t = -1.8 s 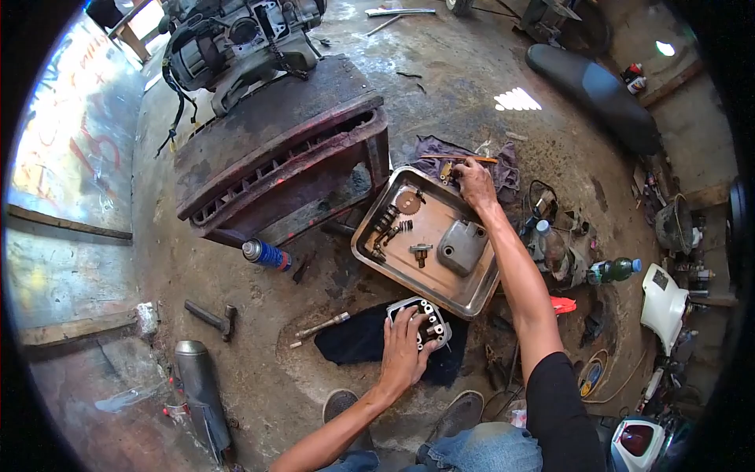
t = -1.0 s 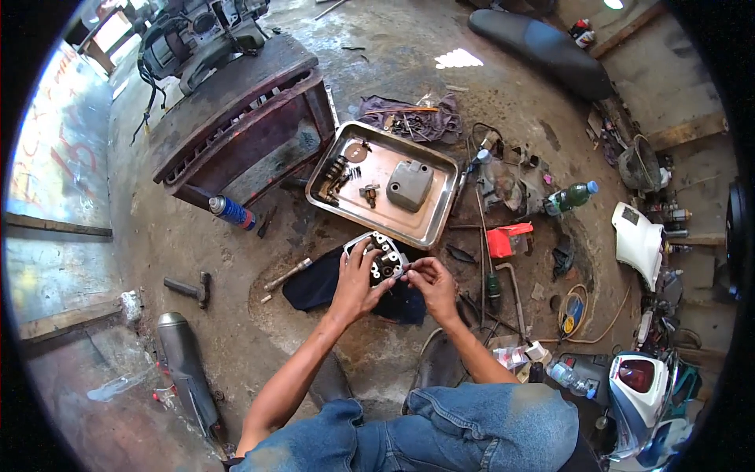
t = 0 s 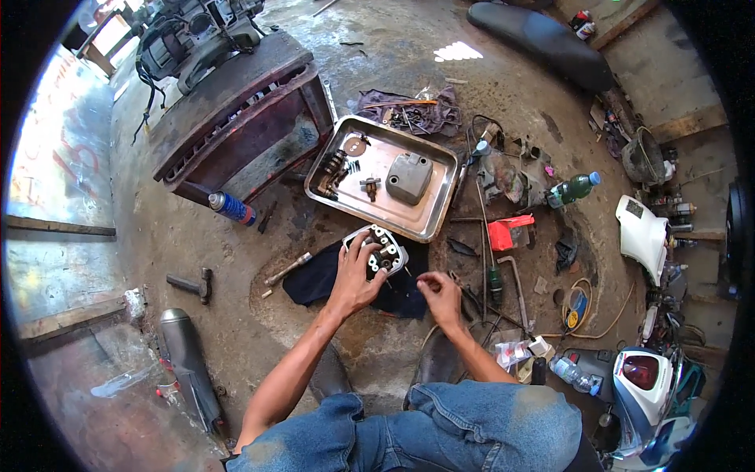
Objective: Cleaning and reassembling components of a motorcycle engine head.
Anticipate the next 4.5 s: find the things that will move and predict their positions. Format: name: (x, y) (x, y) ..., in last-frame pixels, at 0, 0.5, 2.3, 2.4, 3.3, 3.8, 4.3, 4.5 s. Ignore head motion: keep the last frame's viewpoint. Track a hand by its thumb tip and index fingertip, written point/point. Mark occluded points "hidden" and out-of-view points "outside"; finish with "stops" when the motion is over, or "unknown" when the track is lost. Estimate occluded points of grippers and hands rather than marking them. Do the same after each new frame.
right hand: (422, 281)/(425, 278) (410, 300)/(412, 291) (388, 266)/(386, 255) (389, 265)/(386, 254) (418, 289)/(416, 282) (402, 295)/(403, 285) (412, 287)/(417, 283) (408, 273)/(408, 267)

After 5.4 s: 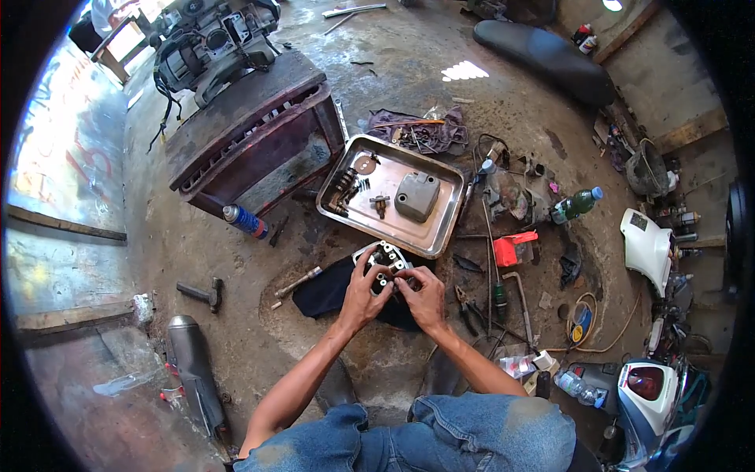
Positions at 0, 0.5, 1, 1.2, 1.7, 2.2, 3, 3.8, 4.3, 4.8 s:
motorcycle cylinder head: (382, 268) (382, 269) (382, 266) (388, 266) (386, 266) (390, 269) (394, 280) (390, 280) (388, 276) (390, 271)
left hand: (392, 285)/(387, 273) (391, 287)/(386, 276) (386, 278)/(372, 250) (394, 277)/(371, 240) (389, 278)/(367, 235) (392, 287)/(368, 242) (392, 298)/(368, 251) (391, 299)/(367, 252) (388, 290)/(369, 247) (389, 283)/(367, 243)
right hand: (400, 281)/(401, 274) (395, 280)/(401, 277) (397, 276)/(409, 270) (398, 276)/(411, 269) (401, 275)/(419, 267) (392, 275)/(408, 268) (394, 290)/(410, 275) (393, 292)/(408, 277) (393, 283)/(405, 271) (392, 279)/(400, 269)

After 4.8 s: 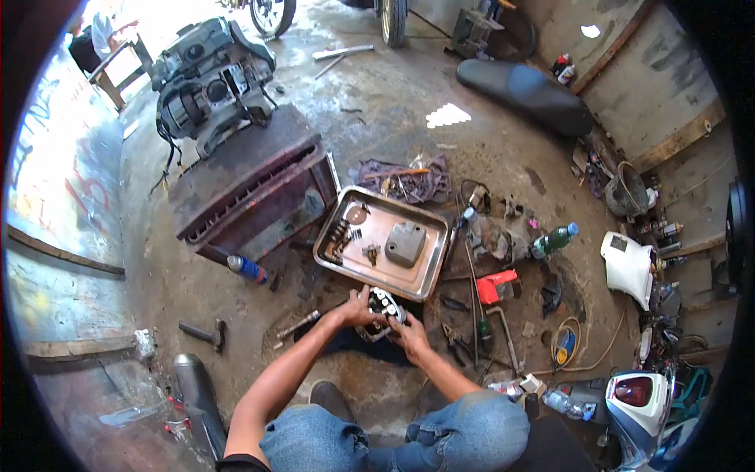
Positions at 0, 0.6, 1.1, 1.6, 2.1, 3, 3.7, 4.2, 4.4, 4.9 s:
motorcycle cylinder head: (383, 312) (383, 317) (380, 309) (380, 312) (382, 311) (376, 368) (354, 332) (367, 329) (373, 331) (374, 327)
left hand: (383, 322)/(361, 285) (392, 328)/(364, 288) (387, 321)/(365, 283) (382, 324)/(363, 286) (382, 323)/(368, 281) (359, 318)/(367, 336) (321, 316)/(350, 312) (332, 321)/(358, 315) (337, 321)/(365, 315) (342, 316)/(368, 312)
right hand: (385, 319)/(392, 309) (388, 325)/(401, 318) (389, 316)/(397, 310) (392, 317)/(396, 312) (390, 316)/(395, 312) (393, 350)/(389, 345) (383, 323)/(386, 312) (398, 324)/(405, 317) (407, 323)/(409, 320) (389, 337)/(379, 332)

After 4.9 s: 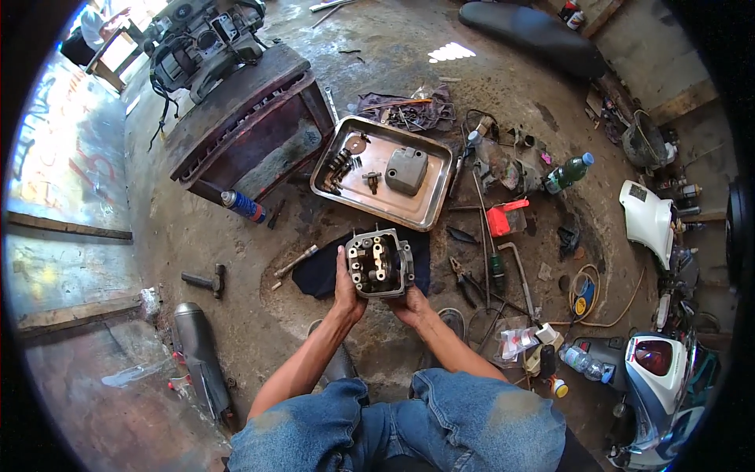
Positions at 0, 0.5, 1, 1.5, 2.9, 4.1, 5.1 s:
motorcycle cylinder head: (377, 262) (385, 257) (385, 256) (382, 259) (383, 257) (381, 253) (381, 245)
left hand: (341, 248)/(370, 244) (347, 246)/(379, 243) (350, 249)/(376, 260) (351, 249)/(345, 255) (397, 235)/(392, 235) (349, 253)/(373, 255) (355, 235)/(371, 239)
right hand: (395, 274)/(384, 269) (401, 271)/(386, 263) (414, 270)/(391, 268) (412, 281)/(395, 288) (385, 281)/(389, 274) (402, 255)/(401, 261) (389, 281)/(393, 267)

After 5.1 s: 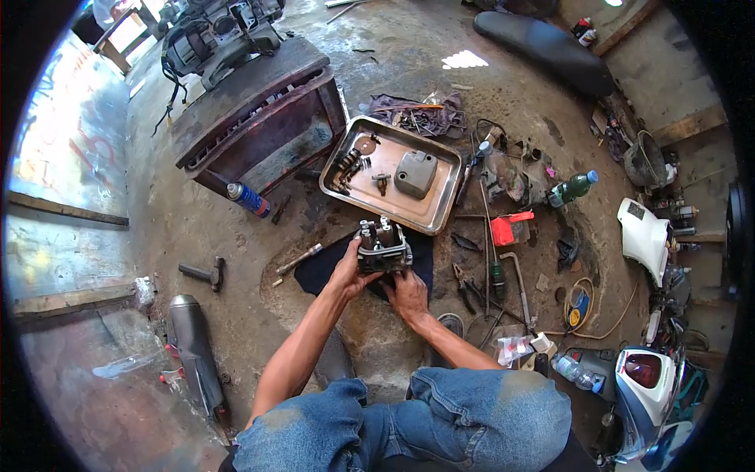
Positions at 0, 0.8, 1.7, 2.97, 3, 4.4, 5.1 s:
left hand: (358, 236)/(373, 241) (357, 246)/(373, 248) (361, 267)/(374, 264) (356, 262)/(374, 265) stops
right hand: (388, 284)/(393, 270) (391, 276)/(392, 269) (397, 286)/(392, 276) (393, 280)/(398, 276) (393, 280)/(398, 276) (425, 269)/(421, 265) (397, 283)/(396, 276)

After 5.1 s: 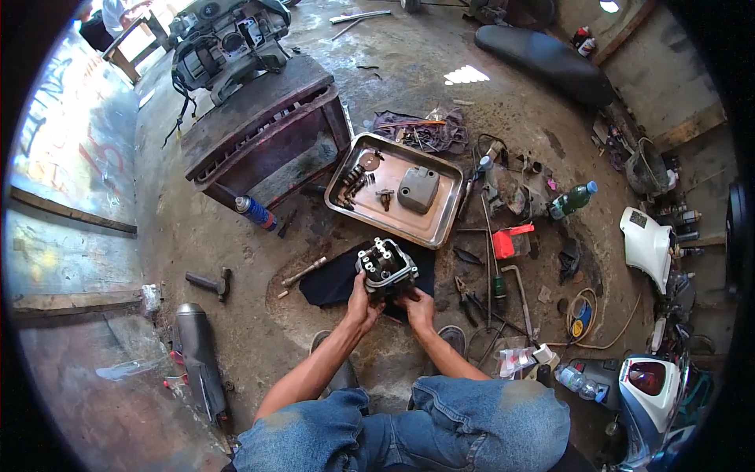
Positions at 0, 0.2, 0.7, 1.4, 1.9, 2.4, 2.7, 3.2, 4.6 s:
small metal valve spring: (369, 178) (369, 178) (369, 178) (369, 178) (369, 178) (369, 178) (367, 179) (409, 221) (405, 297)
left hand: (361, 272)/(378, 276) (363, 274)/(380, 277) (363, 281)/(378, 282) (368, 283)/(367, 296) (406, 253)/(398, 250) (404, 257)/(400, 253) (404, 256)/(400, 253) (389, 248)/(386, 239) (403, 288)/(405, 293)
right hand: (400, 297)/(400, 290) (400, 295)/(398, 288) (398, 298)/(397, 292) (409, 303)/(407, 294) (432, 257)/(431, 249) (379, 186)/(373, 172) (374, 186)/(371, 176) (410, 230)/(410, 218) (410, 291)/(405, 296)

